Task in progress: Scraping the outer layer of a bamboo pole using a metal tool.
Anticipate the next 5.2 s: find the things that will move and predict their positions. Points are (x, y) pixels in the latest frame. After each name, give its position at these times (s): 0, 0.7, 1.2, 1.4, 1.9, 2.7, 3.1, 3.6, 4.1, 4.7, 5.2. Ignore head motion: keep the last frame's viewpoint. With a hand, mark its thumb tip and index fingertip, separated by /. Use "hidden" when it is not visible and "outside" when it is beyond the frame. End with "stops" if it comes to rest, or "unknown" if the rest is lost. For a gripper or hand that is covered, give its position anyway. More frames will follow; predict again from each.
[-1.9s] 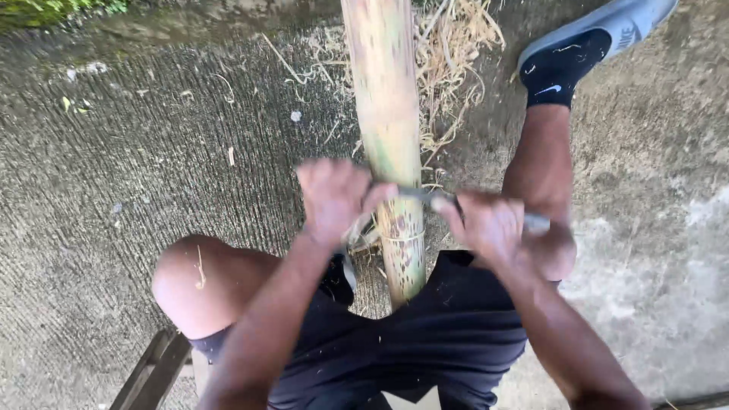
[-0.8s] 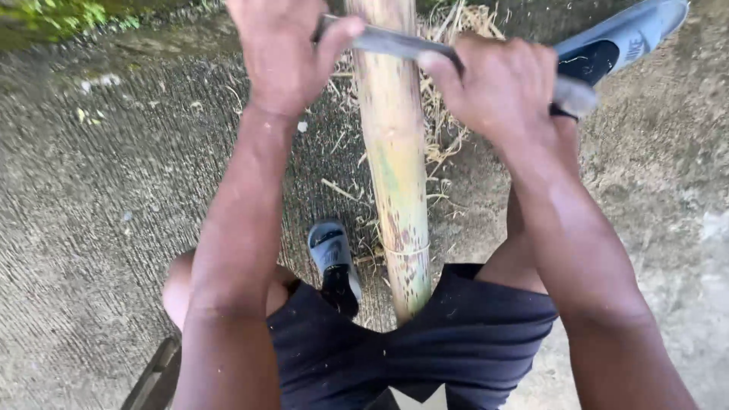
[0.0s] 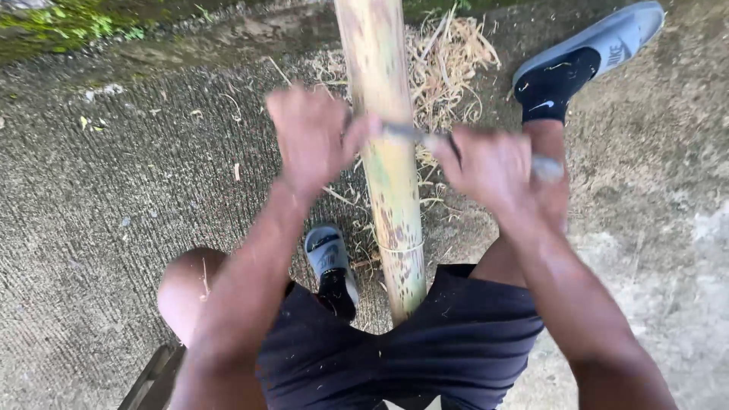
metal machete with dark handle: (417, 136) (426, 176) (412, 48) (410, 158) (411, 55) (418, 124) (423, 67) (424, 73) (420, 145) (415, 213) (415, 175)
left hand: (382, 123)/(341, 121) (385, 167)/(347, 167) (372, 40)/(342, 37) (391, 147)/(354, 140) (397, 44)/(361, 25) (413, 109)/(378, 86) (432, 65)/(390, 40) (425, 62)/(388, 39) (402, 130)/(378, 123) (403, 200)/(375, 191) (410, 158)/(379, 147)
right hand: (427, 142)/(460, 155) (431, 183)/(466, 196) (421, 64)/(450, 81) (425, 163)/(447, 179) (422, 81)/(439, 94) (424, 131)/(438, 145) (431, 105)/(444, 124) (431, 109)/(440, 127) (427, 159)/(447, 170) (423, 218)/(441, 228) (427, 174)/(433, 186)

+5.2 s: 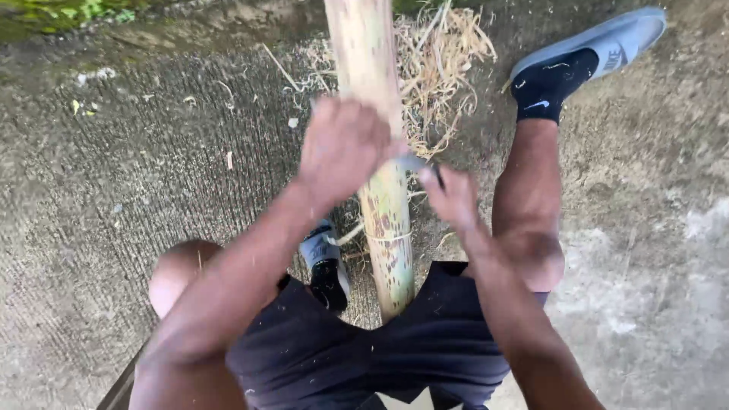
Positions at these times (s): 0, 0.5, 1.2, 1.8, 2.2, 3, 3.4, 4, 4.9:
metal machete with dark handle: (410, 163) (413, 107) (401, 226) (387, 161) (394, 176) outside (517, 44) (422, 11) (533, 25)
bamboo pole: (384, 182) (384, 182) (384, 182) (384, 182) (384, 182) (379, 119) (382, 114) (375, 110) (383, 125)
left hand: (405, 143)/(374, 132) (412, 86)/(381, 60) (397, 218)/(369, 209) (369, 159)/(335, 152) (371, 193)/(345, 164) (405, 136)/(362, 107) (411, 147)/(370, 113) (395, 140)/(365, 111) (353, 70)/(401, 74)
right hand: (422, 163)/(429, 176) (420, 114)/(433, 135) (411, 234)/(419, 237) (406, 170)/(436, 185) (417, 194)/(436, 210) (525, 33)/(537, 42) (513, 103)/(502, 113) (427, 72)/(426, 90) (527, 68)/(503, 87)

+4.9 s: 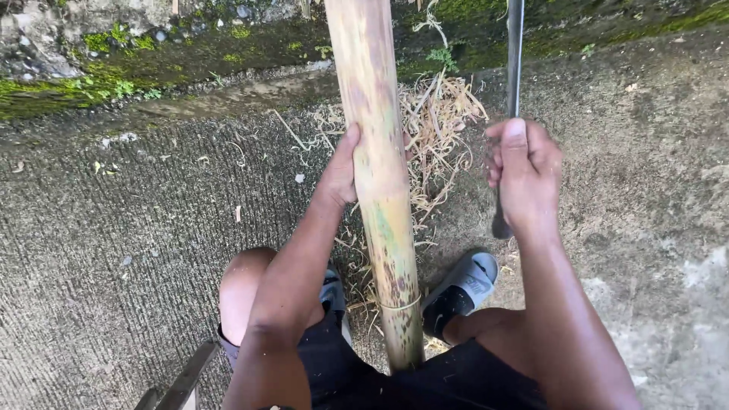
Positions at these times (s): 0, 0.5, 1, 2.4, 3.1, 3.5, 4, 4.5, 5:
metal machete with dark handle: (514, 85) (523, 77) (455, 86) (413, 112) (406, 127) (396, 174) (401, 209) (370, 47) (380, 38)
bamboo pole: (380, 171) (381, 160) (385, 172) (395, 179) (385, 188) stops
left hand: (352, 122)/(395, 125) (401, 170)/(359, 144) (398, 184)/(363, 150) (365, 141)/(365, 134) (353, 152)/(330, 123) (324, 178)/(310, 150) (321, 200)/(319, 201) (251, 47)/(251, 50) (256, 51)/(259, 56)
right hand: (511, 122)/(490, 137) (512, 128)/(502, 135) (461, 129)/(469, 128) (433, 150)/(447, 146) (422, 154)/(443, 148) (407, 189)/(432, 177) (442, 194)/(467, 203) (436, 29)/(464, 37) (425, 59)/(467, 38)

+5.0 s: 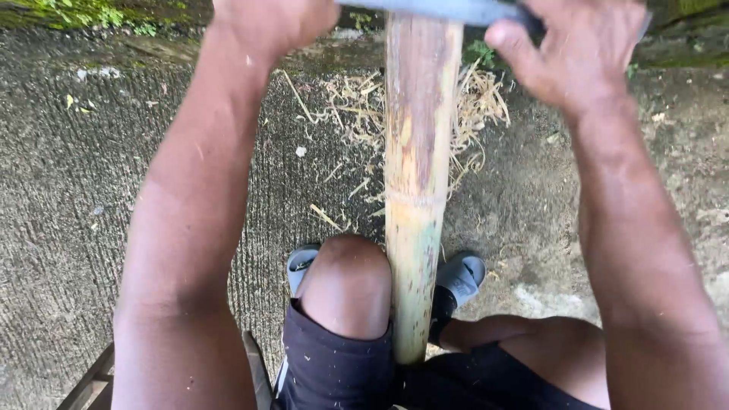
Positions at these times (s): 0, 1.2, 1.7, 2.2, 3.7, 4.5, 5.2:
metal machete with dark handle: (461, 9) (444, 18) outside outside hidden (431, 97) (433, 10)
left hand: outside/(321, 6) (326, 2)/(321, 11) outside unknown
right hand: (503, 43)/(548, 27) (482, 46)/(537, 59) unknown

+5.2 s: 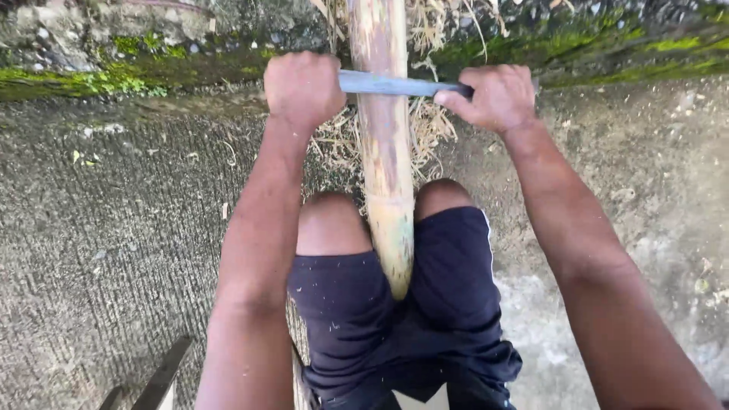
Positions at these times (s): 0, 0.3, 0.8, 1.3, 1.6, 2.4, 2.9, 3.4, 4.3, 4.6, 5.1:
metal machete with dark handle: (404, 87) (415, 188) (417, 169) (423, 126) (409, 68) (423, 128) (420, 99) (422, 67) (419, 105) (418, 83) (419, 63)
left hand: (328, 90)/(324, 94) (341, 165)/(337, 169) (345, 151)/(343, 154) (368, 135)/(348, 113) (374, 74)/(339, 72) (398, 119)/(364, 104) (399, 99)/(372, 85) (402, 68)/(382, 48) (399, 94)/(374, 72) (399, 81)/(376, 61) (399, 65)/(376, 46)
right hand: (437, 108)/(476, 107) (445, 187)/(475, 178) (443, 173)/(476, 166) (445, 125)/(455, 132) (417, 72)/(445, 83) (443, 125)/(470, 137) (442, 116)/(467, 128) (436, 86)/(461, 105) (433, 106)/(454, 121) (432, 97)/(456, 115) (430, 83)/(450, 102)

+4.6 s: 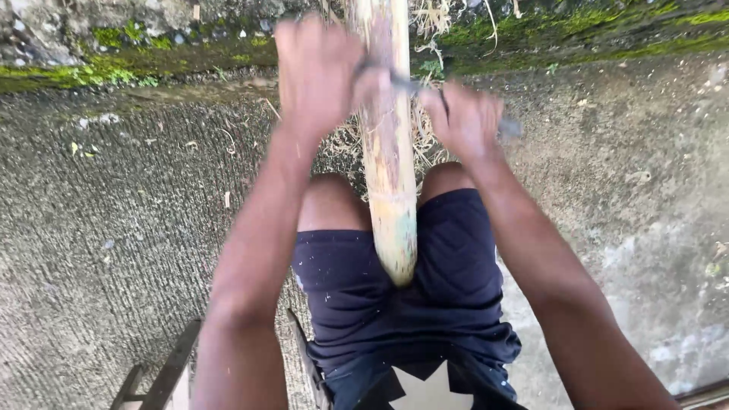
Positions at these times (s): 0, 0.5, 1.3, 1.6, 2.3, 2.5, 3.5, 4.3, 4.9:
metal machete with dark handle: (407, 85) (407, 64) (420, 190) (413, 84) (398, 38) (413, 136) (402, 29) (406, 57) (402, 62)
left hand: (385, 87)/(360, 66) (384, 69)/(359, 51) (401, 184)/(381, 163) (382, 81)/(352, 63) (362, 51)/(331, 30) (383, 136)/(349, 123) (367, 40)/(338, 21) (380, 57)/(348, 27) (374, 55)/(347, 38)
right hand: (422, 98)/(448, 116) (421, 83)/(443, 101) (435, 188)/(457, 196) (429, 89)/(458, 111) (411, 56)/(444, 67) (425, 138)/(457, 149) (416, 49)/(448, 62) (422, 70)/(451, 83) (413, 71)/(445, 85)

